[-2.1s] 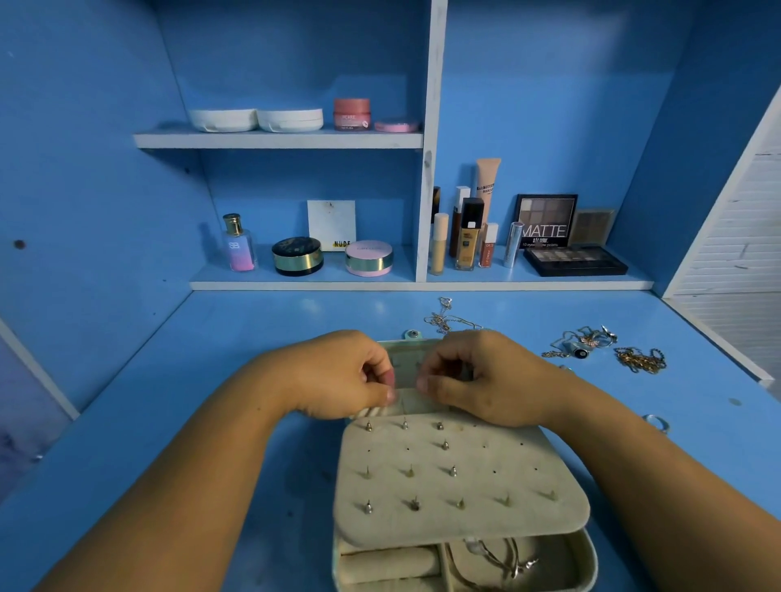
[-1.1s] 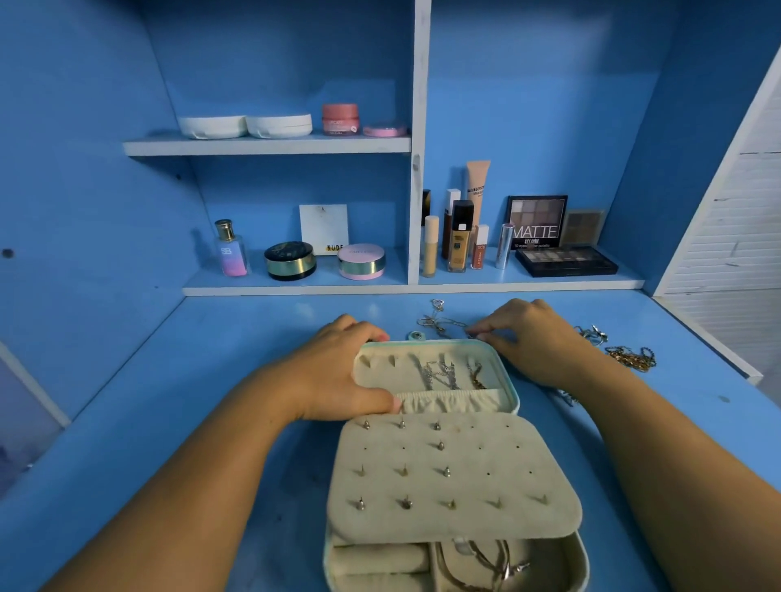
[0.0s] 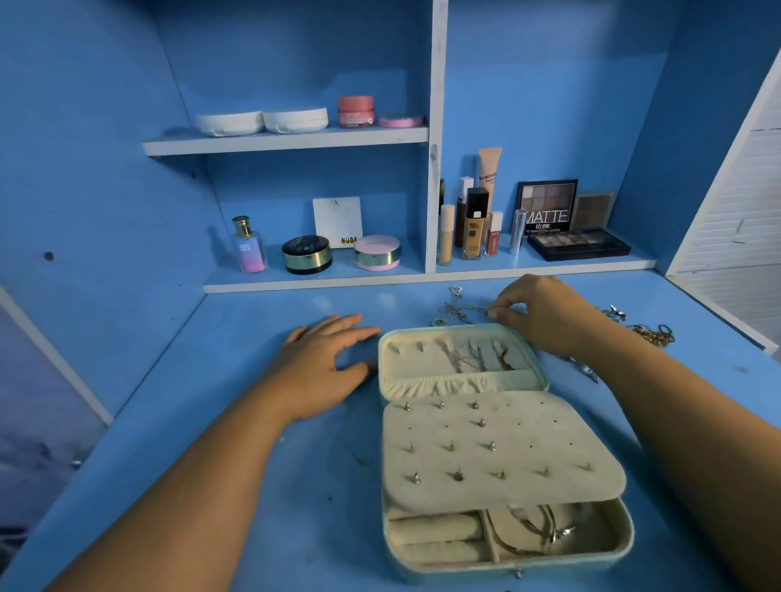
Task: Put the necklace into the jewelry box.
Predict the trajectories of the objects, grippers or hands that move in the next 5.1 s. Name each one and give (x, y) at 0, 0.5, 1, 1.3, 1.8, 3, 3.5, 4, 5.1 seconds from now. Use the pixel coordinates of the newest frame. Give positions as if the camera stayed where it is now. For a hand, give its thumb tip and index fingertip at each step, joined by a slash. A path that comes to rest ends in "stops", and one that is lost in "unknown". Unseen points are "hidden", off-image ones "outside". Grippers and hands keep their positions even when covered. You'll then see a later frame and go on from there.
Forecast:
thin silver necklace with small pendant: (455, 302) (457, 301) (465, 292) (470, 296) (488, 267) (453, 305) (442, 300) (419, 329) (424, 347)
left hand: (365, 362)/(382, 325) (370, 361)/(376, 328) (366, 361)/(374, 332) (367, 349)/(370, 330) (481, 285)/(481, 284) (446, 282)/(448, 290) (421, 276)/(426, 283) (392, 306)/(390, 320) (401, 345)/(397, 353)
right hand: (482, 310)/(486, 316) (462, 307)/(484, 312) (476, 255)/(475, 258) (486, 281)/(476, 267) (517, 246)/(505, 235) (449, 333)/(425, 300) (462, 306)/(451, 305) (453, 325)/(434, 323) (448, 351)/(431, 345)

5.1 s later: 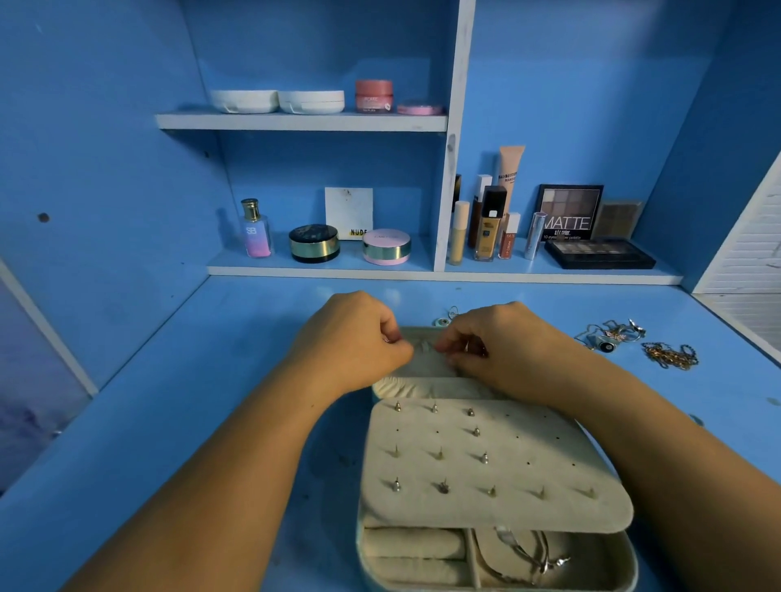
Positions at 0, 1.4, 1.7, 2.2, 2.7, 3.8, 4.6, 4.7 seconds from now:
thin silver necklace with small pendant: (423, 345) (426, 345) (425, 344) (415, 344) (424, 351) (425, 365) stops
left hand: (400, 341)/(394, 349) (419, 345)/(411, 352) (400, 331)/(408, 331) (402, 327)/(410, 308) (426, 328)/(423, 298) (416, 382)/(407, 378) (412, 375)/(407, 381) (414, 376)/(407, 382)
right hand: (449, 352)/(431, 344) (453, 352)/(432, 338) (450, 342)/(434, 326) (434, 375)/(425, 383) (426, 359)/(427, 365) (441, 359)/(417, 363) (448, 357)/(424, 343) (443, 355)/(427, 365)

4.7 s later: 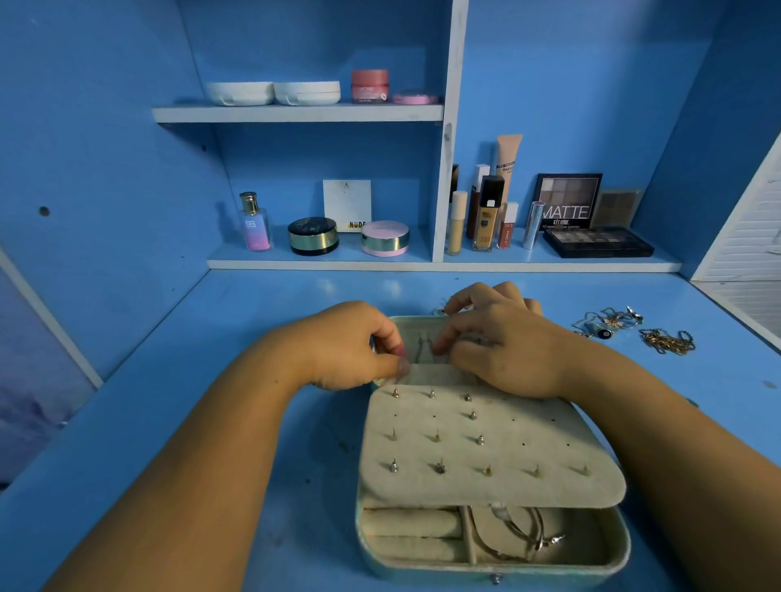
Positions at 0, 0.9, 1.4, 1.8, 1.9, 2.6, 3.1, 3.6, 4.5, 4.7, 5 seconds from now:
thin silver chain necklace: (473, 305) (473, 305) (473, 305) (473, 305) (473, 305) (472, 306) (448, 295) (442, 292) (454, 284) (418, 288) (407, 292)
left hand: (413, 364)/(406, 369) (405, 346)/(408, 311) (367, 326)/(375, 304) (374, 321)/(381, 298) (374, 319)/(381, 297) (360, 319)/(366, 302) (425, 296)/(431, 278) (411, 280)/(417, 289) (412, 282)/(416, 292) (381, 254)/(387, 264) (360, 245)/(366, 255)
right hand: (441, 342)/(426, 352) (442, 362)/(440, 363) (562, 320)/(568, 324) (561, 328)/(566, 334) (548, 308)/(555, 313) (498, 293)/(498, 298) (449, 271)/(443, 267) (456, 280)/(439, 260) (489, 259)/(479, 251) (462, 280)/(448, 275) (454, 271)/(444, 283)

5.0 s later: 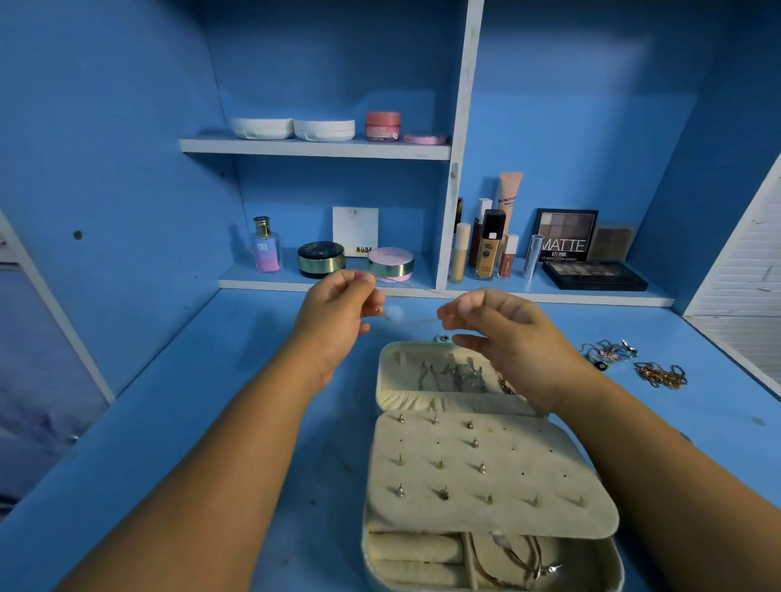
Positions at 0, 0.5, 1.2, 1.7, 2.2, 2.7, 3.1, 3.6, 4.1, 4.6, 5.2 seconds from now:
thin silver chain necklace: (412, 321) (418, 321) (417, 323) (406, 369) (405, 369) (408, 369) (407, 375) (401, 377) (403, 376) (406, 373) (409, 374)
left hand: (369, 274)/(375, 284) (373, 326)/(370, 337) (403, 329)/(403, 338) (387, 332)/(388, 337) (390, 326)/(392, 332) (387, 341)/(385, 345) (391, 349)/(389, 354) (364, 349)/(370, 331) (367, 352)/(374, 330) (371, 354)/(373, 334) (370, 356)/(373, 337)
right hand: (458, 302)/(449, 314) (454, 300)/(448, 306) (430, 321)/(431, 317) (424, 350)/(407, 341) (430, 345)/(415, 343) (428, 353)/(410, 350) (421, 368)/(409, 364) (430, 376)/(393, 373) (424, 379)/(395, 381) (428, 384)/(394, 388) (427, 375)/(410, 367)

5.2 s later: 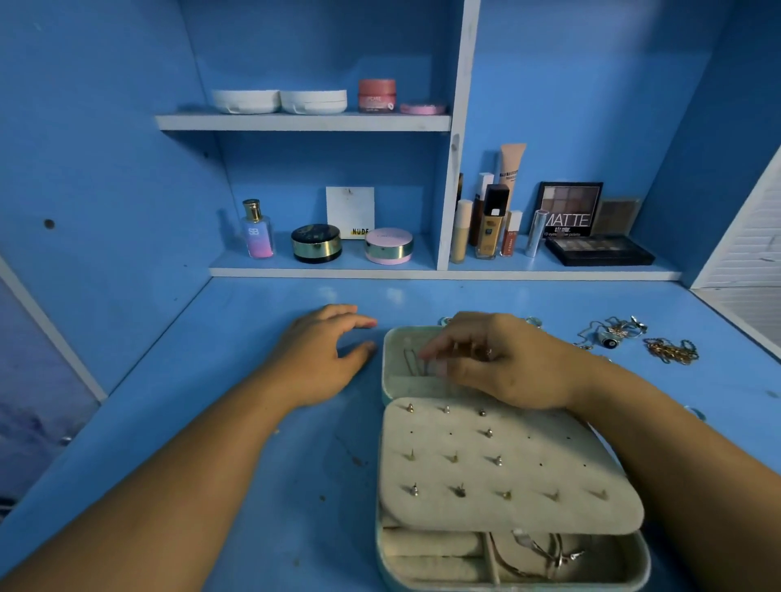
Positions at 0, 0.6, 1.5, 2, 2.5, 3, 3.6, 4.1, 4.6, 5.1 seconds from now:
silver necklace with dark pendant: (611, 332) (611, 332) (611, 332) (611, 332) (596, 339) (582, 334) (695, 256) (766, 242) (621, 235) (596, 324)
left hand: (373, 343)/(375, 322) (368, 344)/(372, 322) (364, 345)/(372, 323) (365, 346)/(372, 324) (364, 346)/(373, 323) (366, 345)/(373, 323) (389, 299)/(396, 278) (528, 292)/(527, 292) (422, 255)/(435, 261) (469, 277)/(472, 279)
right hand: (435, 360)/(417, 353) (616, 311)/(610, 309) (585, 299)/(568, 302) (588, 301)/(584, 303) (547, 326)/(555, 331) (547, 328)/(548, 324) (572, 232)/(562, 212) (542, 244)/(543, 228) (542, 266)/(533, 263) (466, 311)/(465, 312)

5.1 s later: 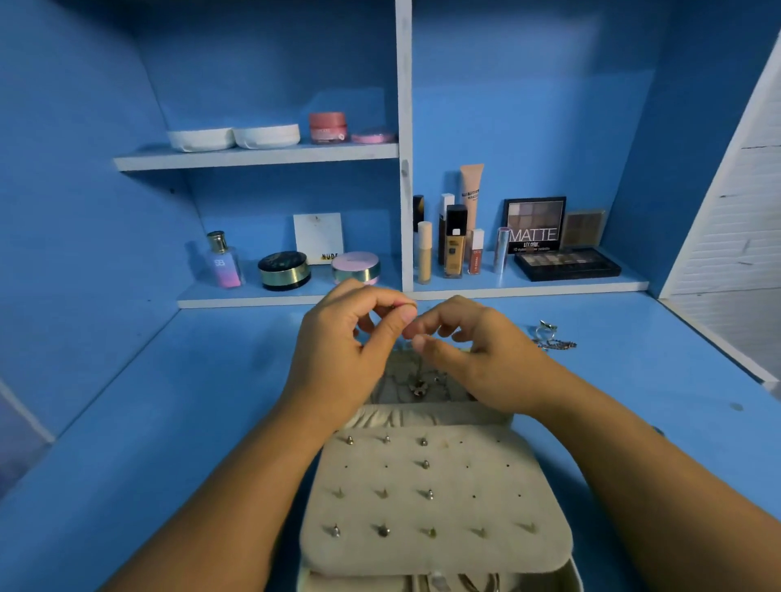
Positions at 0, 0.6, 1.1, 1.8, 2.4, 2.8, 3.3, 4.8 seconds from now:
silver necklace with dark pendant: (417, 370) (427, 359) (415, 317) (398, 366) (397, 377) (390, 375) (387, 362) (402, 360)
left hand: (409, 303)/(412, 305) (444, 360)/(453, 340) (382, 316)/(394, 347) (379, 355)/(376, 383) (375, 362)/(370, 397) (357, 356)/(361, 388) (378, 329)/(370, 371) (373, 354)/(346, 383)
right hand: (409, 337)/(407, 338) (419, 309)/(412, 320) (445, 303)/(440, 315) (415, 351)/(439, 370) (424, 361)/(407, 362) (425, 362)/(405, 359) (406, 362)/(385, 363) (414, 350)/(423, 341)

